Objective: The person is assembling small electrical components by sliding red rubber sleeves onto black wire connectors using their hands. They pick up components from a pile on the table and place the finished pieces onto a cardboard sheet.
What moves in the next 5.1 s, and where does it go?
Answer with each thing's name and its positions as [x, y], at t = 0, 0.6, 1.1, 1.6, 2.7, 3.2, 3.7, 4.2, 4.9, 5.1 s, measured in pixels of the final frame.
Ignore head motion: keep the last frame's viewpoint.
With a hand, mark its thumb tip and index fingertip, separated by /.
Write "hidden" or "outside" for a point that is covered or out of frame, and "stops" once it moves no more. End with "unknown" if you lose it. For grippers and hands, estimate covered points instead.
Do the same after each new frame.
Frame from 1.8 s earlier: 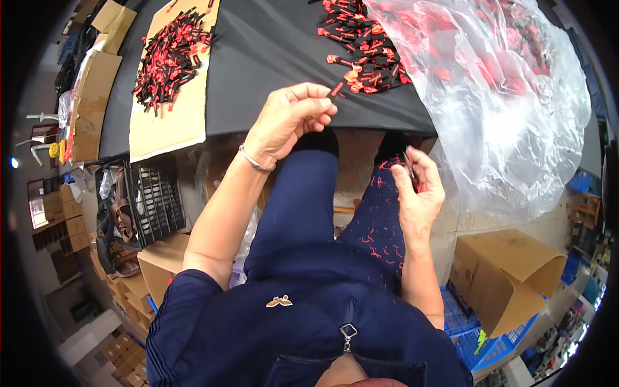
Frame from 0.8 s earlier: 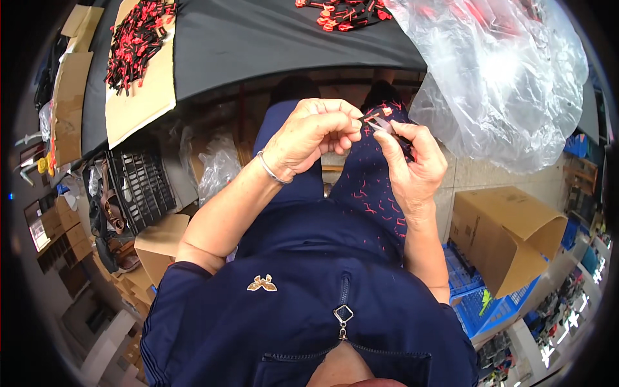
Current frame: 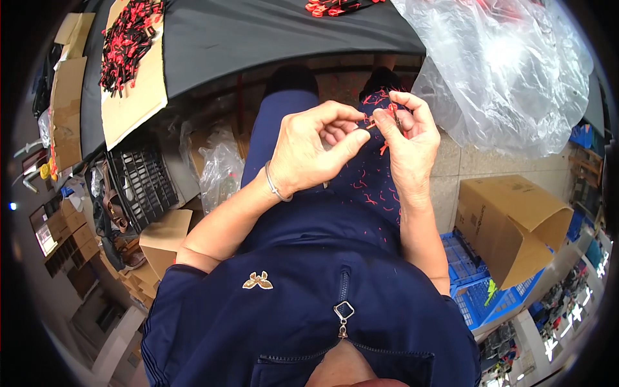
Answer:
small thread snips: [397, 120] [403, 137] [386, 159] [381, 159] [397, 116] [404, 104] [388, 131] [391, 144] [401, 137] [407, 140]
small black and red piece: [372, 122] [368, 125] [367, 137] [366, 142] hidden hidden hidden hidden hidden hidden
small black and red piece: hidden hidden hidden hidden outside [293, 13] [357, 110] [362, 124] [369, 135] [367, 128]
left hand: [357, 136]/[360, 124] [349, 133]/[351, 132] [345, 145]/[350, 142] [343, 146]/[349, 146] outside [286, 24]/[291, 20] [340, 119]/[351, 112] [346, 128]/[354, 126] [355, 140]/[357, 134] [353, 134]/[354, 132]
right hand: [376, 114]/[391, 95] [387, 140]/[407, 119] [370, 158]/[387, 153] [367, 156]/[383, 152] [388, 117]/[394, 112] [393, 105]/[401, 101] [364, 128]/[390, 118] [374, 141]/[392, 137] [376, 131]/[386, 118] [382, 140]/[404, 124]

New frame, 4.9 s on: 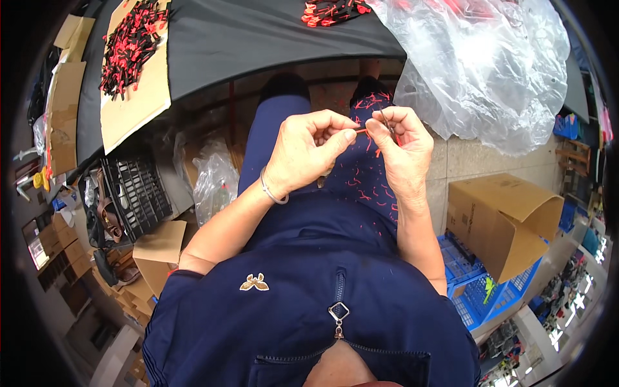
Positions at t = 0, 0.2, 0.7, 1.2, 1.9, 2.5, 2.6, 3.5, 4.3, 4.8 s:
small thread snips: [391, 130] [396, 132] [385, 140] [382, 141] [389, 120] [392, 115] [391, 113] [401, 112] [389, 140] [384, 139]
small black and red piece: hidden hidden hidden hidden hidden outside outside [369, 110] [358, 125] [358, 125]
left hand: [350, 135]/[351, 131] [348, 129]/[349, 129] [348, 127]/[350, 130] [348, 128]/[352, 130] [177, 32]/[200, 17] outside outside [356, 114]/[362, 107] [346, 128]/[350, 124] [348, 128]/[354, 125]
right hand: [368, 125]/[376, 114] [374, 133]/[393, 118] [370, 140]/[389, 133] [368, 138]/[384, 133] [376, 118]/[383, 114] [382, 114]/[387, 109] [381, 112]/[387, 107] [384, 110]/[397, 107] [370, 142]/[389, 129] [369, 136]/[386, 132]

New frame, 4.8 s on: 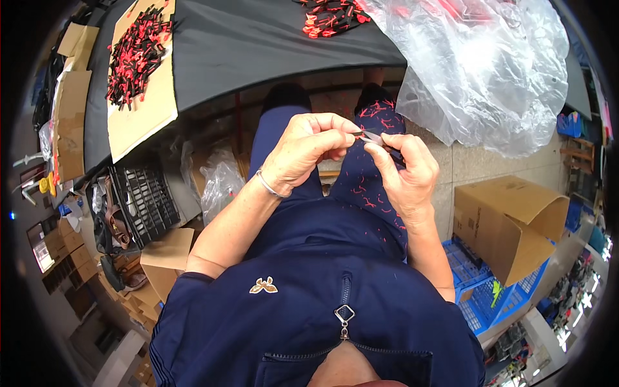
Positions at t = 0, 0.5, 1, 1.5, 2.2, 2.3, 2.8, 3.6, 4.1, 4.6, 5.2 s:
small thread snips: [386, 147] [396, 136] [381, 114] [367, 112] [379, 109] [379, 107] [385, 106] [387, 128] [386, 135] [400, 137] [387, 143]
small black and red piece: [360, 134] [368, 133] [360, 128] [323, 94] hidden hidden hidden hidden hidden hidden hidden
small black and red piece: hidden hidden hidden hidden hidden hidden [291, 22] [366, 109] [370, 119] [369, 112] [368, 129]
left hand: [350, 137]/[356, 134] [356, 140]/[359, 132] [353, 141]/[355, 129] [310, 106]/[316, 104] [277, 13]/[283, 3] [297, 9]/[302, 0] [280, 30]/[279, 30] [345, 120]/[353, 118] [347, 121]/[355, 122] [352, 122]/[359, 121] [353, 132]/[357, 136]
right hand: [371, 145]/[387, 141] [383, 138]/[391, 135] [368, 119]/[370, 111] [361, 114]/[368, 112] [371, 113]/[376, 108] [373, 111]/[378, 106] [378, 108]/[382, 104] [373, 128]/[392, 115] [369, 137]/[388, 126] [386, 141]/[396, 130] [376, 144]/[389, 135]

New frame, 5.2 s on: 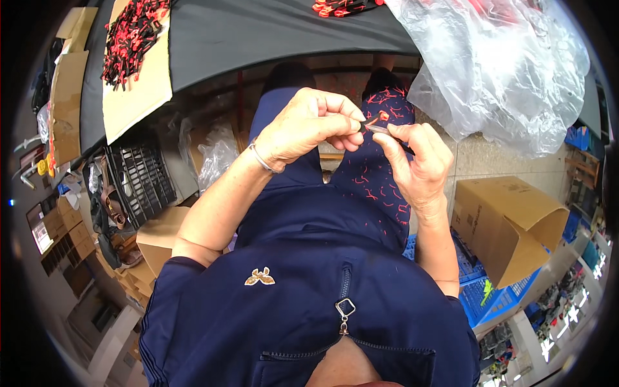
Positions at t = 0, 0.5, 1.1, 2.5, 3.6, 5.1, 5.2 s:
small thread snips: [393, 136] [399, 120] [391, 115] [379, 139] [377, 131] [392, 108] [387, 104]
small black and red piece: [374, 120] [374, 123] [371, 127] [371, 123] hidden [222, 183] [222, 183]
left hand: [358, 122]/[362, 127] [354, 127]/[358, 128] [356, 134]/[359, 130] [345, 130]/[351, 127] [138, 33]/[144, 25] [206, 36]/[207, 32] [204, 36]/[206, 32]
right hand: [380, 136]/[396, 128] [387, 120]/[398, 108] [371, 114]/[386, 97] [367, 137]/[383, 134] [365, 133]/[384, 125] [390, 111]/[395, 106] [384, 108]/[391, 103]

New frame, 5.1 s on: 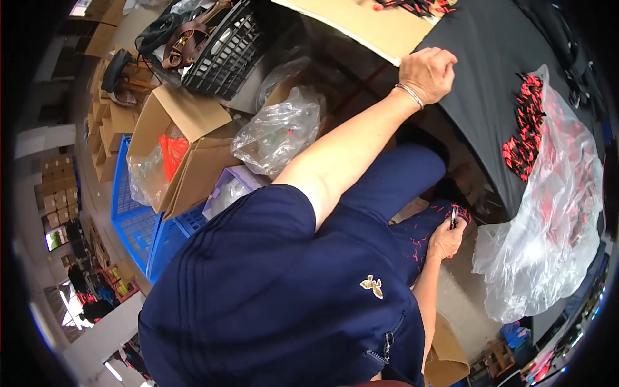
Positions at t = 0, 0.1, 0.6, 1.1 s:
small thread snips: [454, 218] [454, 213] [458, 200] [461, 200]
left hand: [448, 64]/[451, 63] [448, 63]/[451, 63] [451, 64]/[454, 64] [300, 132]/[301, 134]
right hand: [451, 218]/[455, 218] [451, 213]/[456, 214] [453, 195]/[459, 200] [456, 195]/[462, 199]

